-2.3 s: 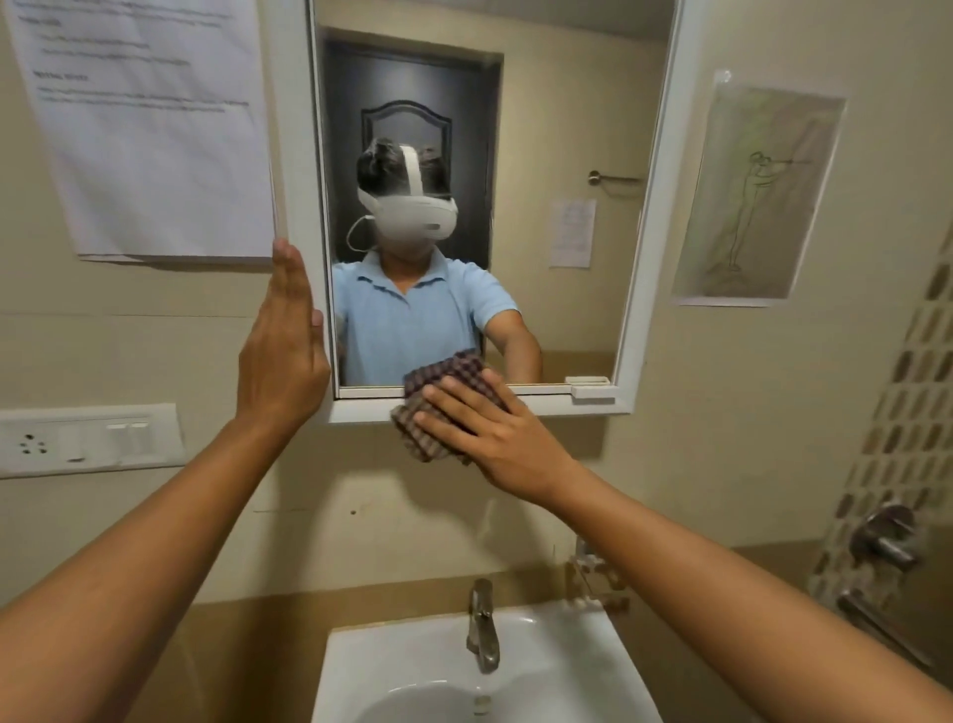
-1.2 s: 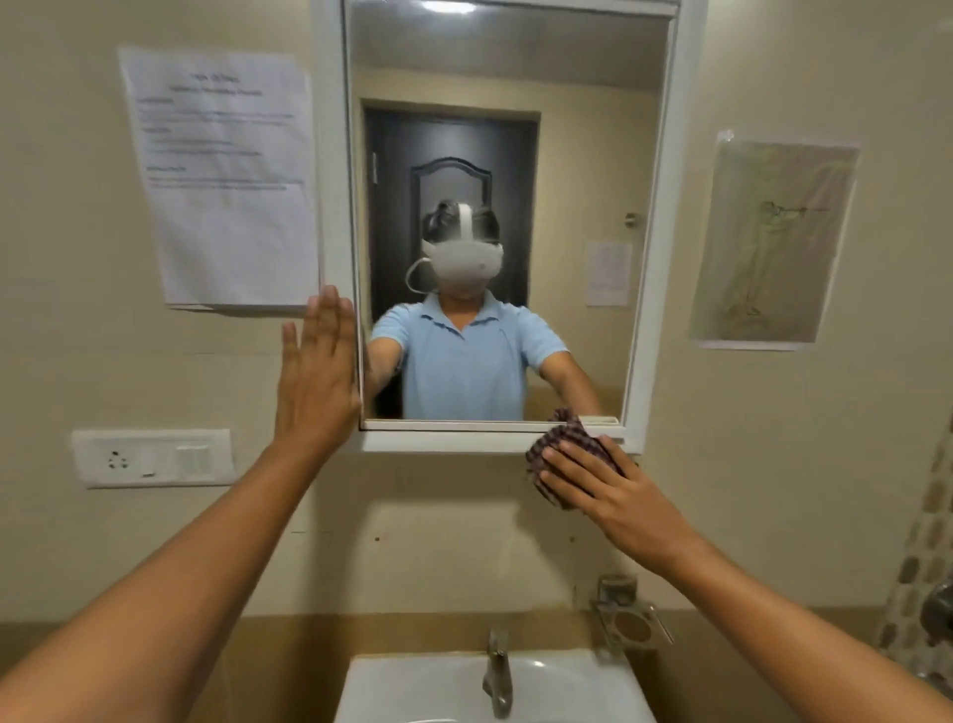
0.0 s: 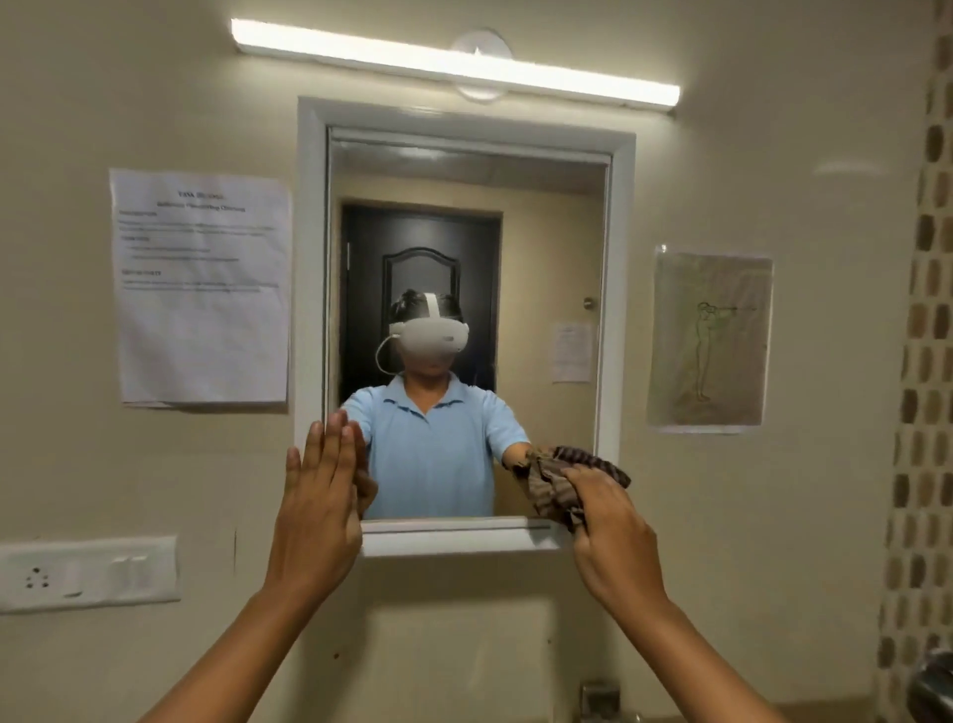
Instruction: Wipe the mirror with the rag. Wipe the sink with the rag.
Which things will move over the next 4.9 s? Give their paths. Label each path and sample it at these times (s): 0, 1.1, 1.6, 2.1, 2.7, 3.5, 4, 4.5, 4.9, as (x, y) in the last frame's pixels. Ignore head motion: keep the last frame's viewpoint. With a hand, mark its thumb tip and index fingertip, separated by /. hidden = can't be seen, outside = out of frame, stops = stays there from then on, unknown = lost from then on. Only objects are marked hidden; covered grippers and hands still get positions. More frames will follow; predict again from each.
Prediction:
dark maroon and brown checked rag: (572, 483) outside outside outside outside outside outside outside outside
left hand: (346, 489)/(342, 421) outside outside outside outside outside outside outside outside
right hand: (582, 523)/(560, 470) outside outside outside outside outside outside outside outside

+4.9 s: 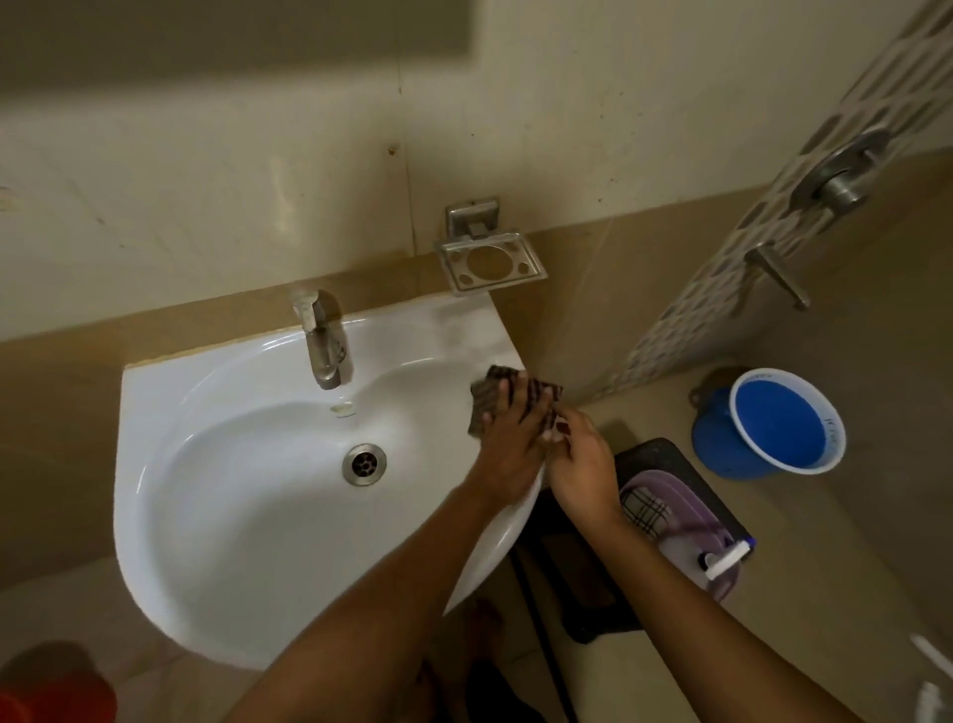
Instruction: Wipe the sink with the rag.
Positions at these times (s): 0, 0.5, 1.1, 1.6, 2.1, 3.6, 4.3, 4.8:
dark maroon and brown checked rag: (512, 404) (494, 462) (464, 539) (401, 599) (196, 609) (192, 473) (193, 407) (278, 378)
left hand: (551, 426)/(545, 388) (551, 464)/(509, 415) (514, 556)/(495, 491) (475, 603)/(445, 553) (225, 662)/(225, 611) (217, 511)/(229, 461) (214, 446)/(192, 385) (314, 409)/(297, 353)
right hand: (559, 434)/(550, 407) (575, 467)/(569, 438) (509, 461)/(494, 442) (474, 503)/(458, 486) (394, 548)/(382, 529) (315, 616)/(328, 626) (320, 613)/(332, 619) (304, 618)/(325, 605)

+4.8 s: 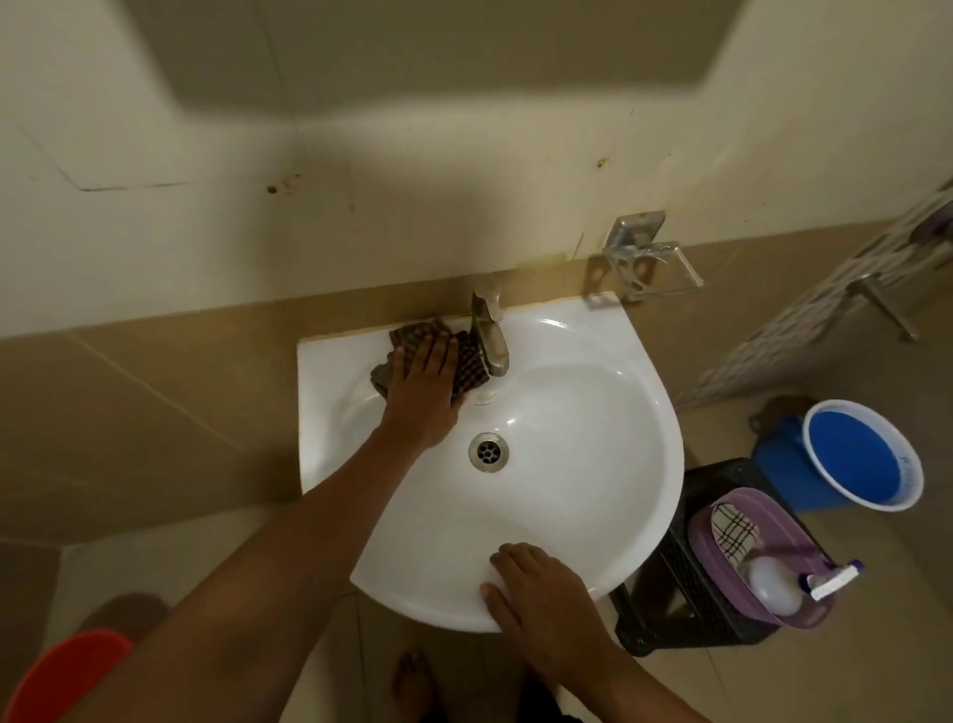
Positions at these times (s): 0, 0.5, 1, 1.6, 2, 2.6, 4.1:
dark maroon and brown checked rag: (432, 362) (519, 367) (633, 398) (591, 422) (539, 523) (450, 513) (389, 519)
left hand: (462, 394)/(449, 341) (554, 390)/(534, 349) (664, 420)/(628, 378) (632, 429)/(590, 398) (572, 547)/(556, 505) (491, 537)/(475, 493) (418, 546)/(401, 517)
right hand: (487, 582)/(489, 574) (599, 527)/(599, 514) (693, 431)/(676, 424) (678, 460)/(659, 441) (618, 503)/(610, 487) (600, 511)/(598, 499) (597, 508)/(597, 490)

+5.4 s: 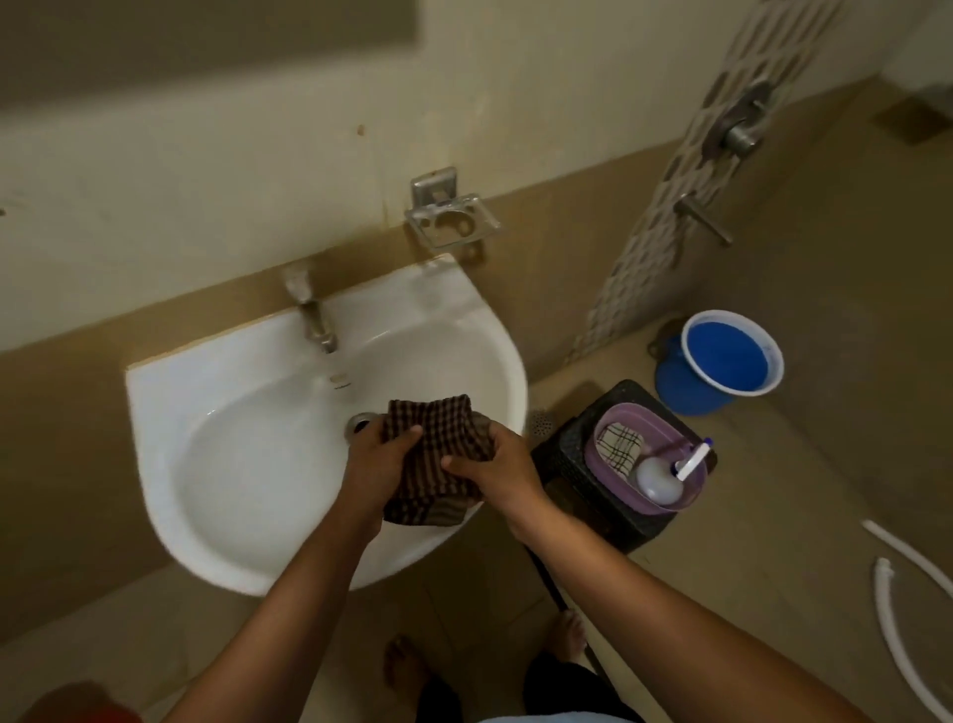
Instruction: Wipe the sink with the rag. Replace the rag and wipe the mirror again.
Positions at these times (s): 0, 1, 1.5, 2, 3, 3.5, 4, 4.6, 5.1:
dark maroon and brown checked rag: (433, 459) (689, 418) (645, 418) (608, 413) (607, 399) (614, 413) (633, 442) (630, 449) (634, 449)
cream plaid rag: (619, 447) hidden hidden (616, 449) (622, 442) (655, 458) (669, 496) (668, 494) (675, 442)
left hand: (418, 423)/(420, 418) (689, 390)/(687, 403) (645, 415)/(640, 414) (599, 414)/(603, 409) (598, 400)/(603, 397) (604, 412)/(607, 408) (624, 434)/(622, 431) (621, 442)/(614, 436) (675, 413)/(680, 429)
right hand: (443, 453)/(458, 423) (700, 420)/(700, 414) (647, 417)/(649, 419) (627, 429)/(632, 434) (637, 429)/(657, 435) (689, 440)/(694, 441) (702, 474)/(704, 476) (701, 471)/(703, 472) (720, 418)/(714, 414)

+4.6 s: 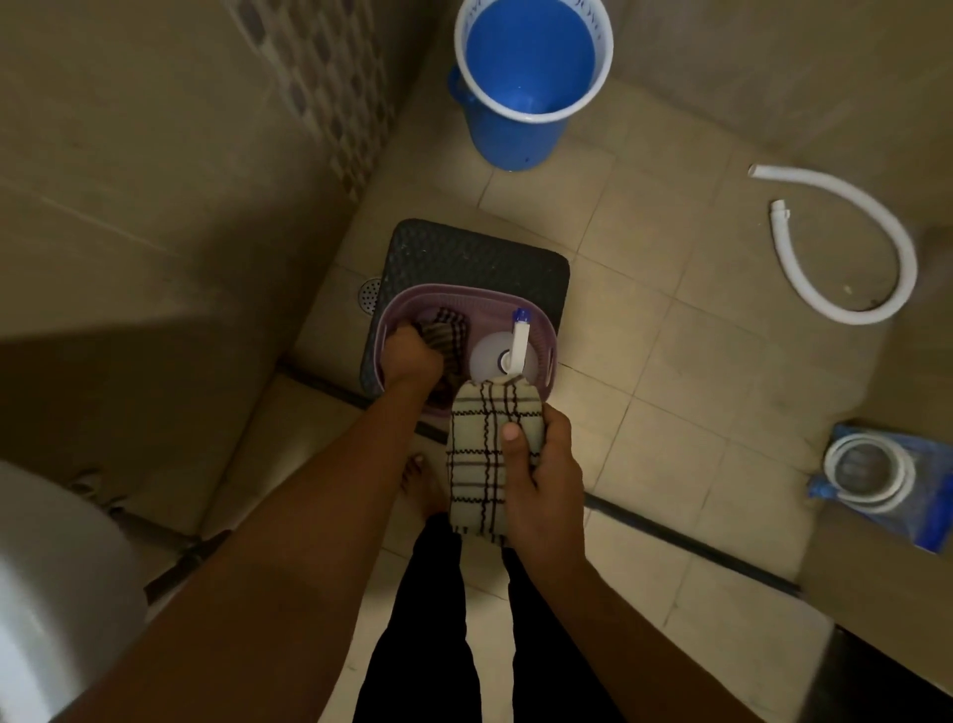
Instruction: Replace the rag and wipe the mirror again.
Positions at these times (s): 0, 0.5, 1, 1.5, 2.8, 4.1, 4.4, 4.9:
dark maroon and brown checked rag: (442, 350) (403, 441) (284, 717) hidden hidden hidden hidden hidden
cream plaid rag: (493, 456) (436, 450) outside hidden hidden hidden hidden hidden
left hand: (426, 350)/(418, 338) (393, 409)/(433, 404) outside unknown
right hand: (513, 420)/(522, 400) (461, 405)/(456, 375) unknown

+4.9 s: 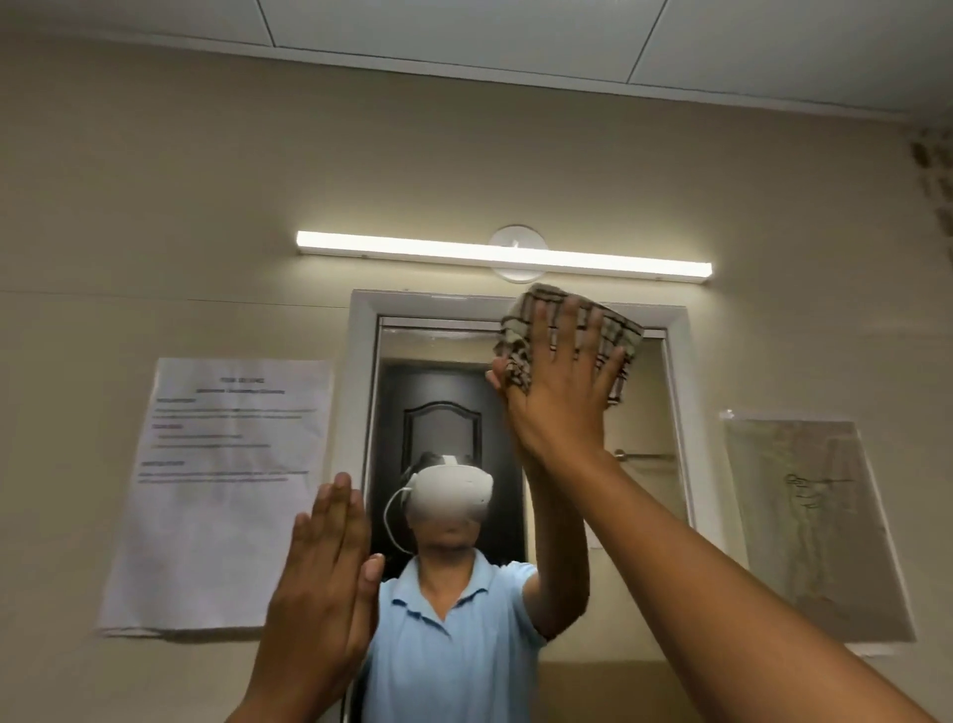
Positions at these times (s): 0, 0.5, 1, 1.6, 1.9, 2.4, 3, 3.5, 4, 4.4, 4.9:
cream plaid rag: (569, 346) (415, 365) (603, 382) (625, 410) (493, 373) (430, 519) (481, 511) (650, 543) (532, 488) (427, 656) (427, 496)
left hand: (373, 559)/(357, 491) (367, 560)/(357, 489) (372, 557)/(354, 490) (381, 519)/(362, 453) (369, 520)/(354, 448) (352, 547)/(341, 470) (355, 551)/(341, 472) (369, 538)/(349, 470) (353, 544)/(339, 474) (340, 564)/(340, 488) (330, 572)/(334, 495)
right hand: (495, 362)/(550, 304) (357, 404)/(381, 331) (552, 413)/(580, 343) (554, 435)/(604, 368) (415, 408)/(464, 330) (377, 593)/(382, 504) (453, 585)/(438, 505) (590, 579)/(619, 503) (468, 535)/(493, 456) outside/(373, 661) (369, 564)/(383, 481)

